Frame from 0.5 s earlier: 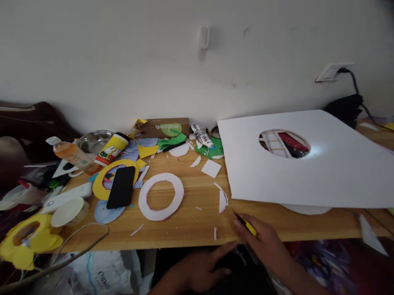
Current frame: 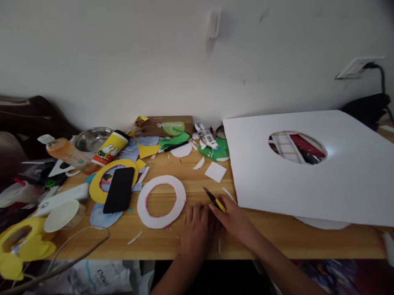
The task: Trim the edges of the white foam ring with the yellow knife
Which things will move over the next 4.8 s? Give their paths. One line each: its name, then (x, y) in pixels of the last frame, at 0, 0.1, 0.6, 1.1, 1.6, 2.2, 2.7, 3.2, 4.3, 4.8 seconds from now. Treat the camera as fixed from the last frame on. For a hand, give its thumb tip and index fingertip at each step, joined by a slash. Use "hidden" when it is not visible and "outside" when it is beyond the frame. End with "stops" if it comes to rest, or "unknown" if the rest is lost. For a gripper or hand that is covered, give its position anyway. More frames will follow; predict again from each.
yellow utility knife: (218, 204) (224, 203) (225, 221) (219, 213) (231, 224) (226, 218) (232, 226) (234, 233) hidden (218, 203)
small white foam scrap: (215, 207) (213, 207) (201, 208) (203, 203) (203, 203) (201, 204) (202, 204) (202, 206) (201, 206) (210, 214)
left hand: (209, 219)/(210, 207) (202, 217)/(208, 205) (194, 213)/(203, 198) (192, 216)/(201, 200) (192, 214)/(201, 199) (192, 213)/(201, 201) (191, 213)/(201, 201) (193, 213)/(200, 202) (188, 216)/(198, 202) (197, 219)/(203, 206)
right hand: (212, 202)/(212, 201) (219, 200)/(220, 194) (224, 219)/(218, 205) (225, 220)/(214, 201) (238, 234)/(219, 208) (232, 224)/(213, 202) (237, 233)/(218, 208) (244, 242)/(221, 215) unknown

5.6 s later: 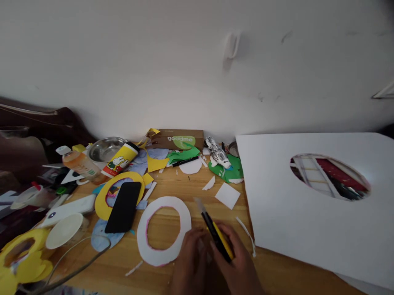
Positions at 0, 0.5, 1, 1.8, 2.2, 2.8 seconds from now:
yellow utility knife: (219, 238) (230, 230) (219, 223) (228, 230) stops
small white foam scrap: (207, 245) (212, 251) (186, 222) (205, 244) (205, 248) (203, 254)
left hand: (204, 248)/(206, 235) (208, 255)/(211, 248) (195, 220)/(193, 225) (209, 249)/(209, 242) (206, 248)/(209, 251) (206, 259)/(211, 272)
right hand: (217, 241)/(216, 226) (225, 231)/(221, 222) (222, 231)/(216, 213) (218, 252)/(200, 235) (223, 252)/(200, 236) (221, 262)/(200, 247)

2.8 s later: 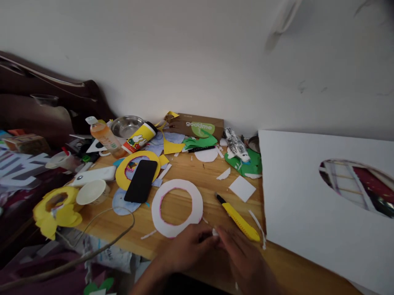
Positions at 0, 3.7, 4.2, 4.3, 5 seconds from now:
white foam ring: (177, 208) (180, 204) (195, 199) (192, 194) (206, 114)
yellow utility knife: (238, 219) (238, 219) (233, 211) (233, 209) (265, 140)
small white foam scrap: (215, 234) (209, 240) stops
left hand: (220, 238)/(222, 250) (187, 228)/(190, 217) (163, 213)/(177, 214) (169, 214)/(178, 209) (231, 133)/(222, 129)

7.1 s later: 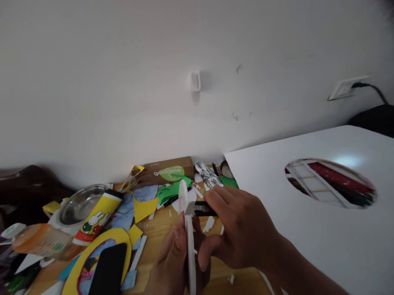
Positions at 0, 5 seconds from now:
yellow utility knife: (211, 209) (202, 230)
right hand: (189, 247)/(211, 217) (194, 240)/(189, 226)

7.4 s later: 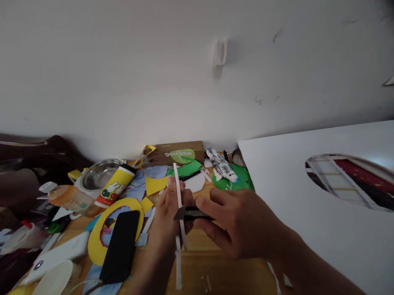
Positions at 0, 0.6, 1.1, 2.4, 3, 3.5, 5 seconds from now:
white foam ring: (180, 206) (169, 197) (158, 189) (180, 204) (178, 202) (182, 200) (182, 200)
yellow utility knife: (204, 213) (202, 209) (206, 217) (207, 207) (210, 204) stops
left hand: (177, 172)/(182, 197) (163, 172)/(176, 192) (159, 182)/(175, 195) (180, 182)/(187, 203) (175, 183)/(187, 201) (178, 184)/(188, 203) (180, 184)/(190, 205)
right hand: (201, 219)/(199, 210) (202, 209)/(195, 204) (189, 216)/(178, 203) (200, 215)/(197, 192) (201, 216)/(196, 192) (204, 216)/(200, 192) (206, 213)/(205, 194)

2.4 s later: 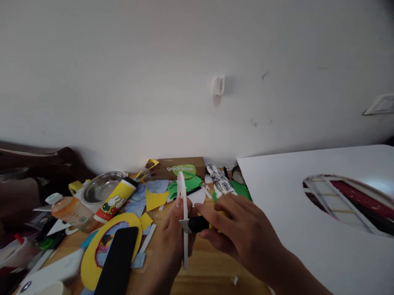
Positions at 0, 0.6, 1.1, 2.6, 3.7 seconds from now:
white foam ring: (184, 220) (182, 217) (185, 216) (186, 216) (170, 218)
yellow utility knife: (208, 224) (211, 221) (212, 222) (214, 220) (205, 213)
left hand: (185, 198)/(190, 220) (180, 199)/(189, 217) (183, 200)/(191, 219) (185, 200)/(193, 221) (167, 195)/(175, 217)
right hand: (202, 231)/(199, 209) (203, 231)/(198, 208) (205, 231)/(202, 209) (208, 228)/(207, 211) (227, 206)/(203, 197)

